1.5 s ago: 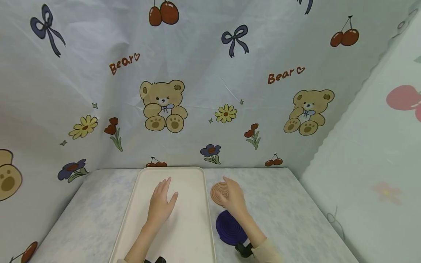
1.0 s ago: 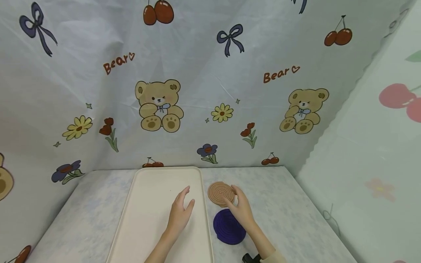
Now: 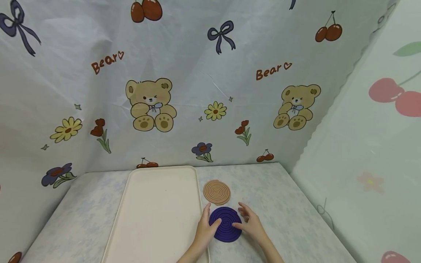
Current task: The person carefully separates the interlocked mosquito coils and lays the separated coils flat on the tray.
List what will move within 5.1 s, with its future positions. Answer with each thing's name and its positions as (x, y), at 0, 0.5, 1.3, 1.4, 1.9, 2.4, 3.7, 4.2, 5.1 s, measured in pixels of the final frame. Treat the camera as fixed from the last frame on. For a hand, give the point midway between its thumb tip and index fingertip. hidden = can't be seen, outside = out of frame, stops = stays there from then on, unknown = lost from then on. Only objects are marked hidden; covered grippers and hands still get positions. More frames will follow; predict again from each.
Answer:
purple spiral mosquito coil: (226, 224) (226, 224) (227, 223) (227, 222) (221, 217) (207, 206) (173, 185) stops
purple spiral mosquito coil: (226, 224) (226, 224) (227, 223) (227, 222) (221, 217) (207, 206) (173, 185) stops
left hand: (218, 212) (221, 214) (219, 213) (220, 214) (212, 209) (194, 202) (159, 184) (155, 184) (155, 185)
right hand: (238, 213) (241, 218) (247, 214) (248, 214) (243, 209) (229, 199) (196, 177) (193, 178) (192, 180)

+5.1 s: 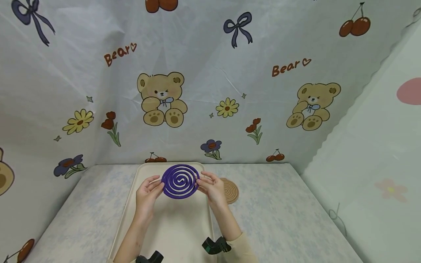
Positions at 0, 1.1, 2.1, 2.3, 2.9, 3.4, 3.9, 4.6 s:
purple spiral mosquito coil: (180, 182) (175, 180) (158, 184) (156, 186) (154, 190) stops
purple spiral mosquito coil: (181, 181) (183, 180) (186, 181) (186, 181) (187, 182) (186, 186) (183, 187) (185, 189)
left hand: (164, 181) (159, 180) (145, 185) (143, 188) (141, 191) (137, 189) (142, 186) (146, 185)
right hand: (201, 177) (202, 176) (203, 178) (203, 179) (203, 180) (203, 183) stops

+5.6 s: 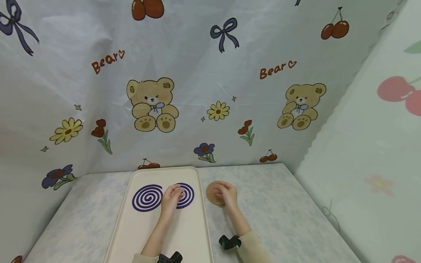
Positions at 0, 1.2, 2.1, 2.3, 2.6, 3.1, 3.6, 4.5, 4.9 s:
tan spiral mosquito coil: (218, 193) (221, 193) (222, 193) (221, 192) (217, 192) (201, 199) (190, 205) (174, 214) (174, 215)
tan spiral mosquito coil: (218, 193) (221, 193) (222, 193) (221, 192) (217, 192) (201, 199) (190, 205) (174, 214) (175, 215)
left hand: (183, 189) (218, 186) (213, 188) (210, 190) (205, 191) (188, 197) (174, 205) (157, 214) (157, 216)
right hand: (221, 184) (235, 190) (237, 189) (236, 189) (231, 188) (219, 193) (210, 198) (198, 205) (197, 205)

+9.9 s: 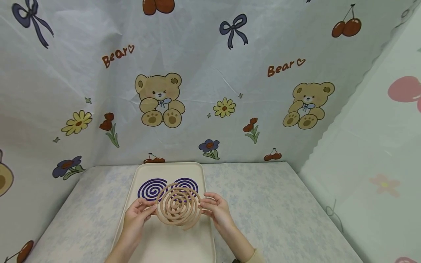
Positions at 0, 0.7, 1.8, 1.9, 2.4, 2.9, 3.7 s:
tan spiral mosquito coil: (175, 205) (170, 203) (151, 213) (150, 216) (146, 224) stops
tan spiral mosquito coil: (184, 207) (188, 205) (190, 206) (190, 207) (189, 210) (188, 216) (187, 222)
left hand: (155, 207) (152, 203) (133, 211) (132, 213) (130, 220) (127, 217) (123, 217)
right hand: (204, 199) (208, 197) (210, 200) (210, 200) (209, 203) (207, 207) (206, 211)

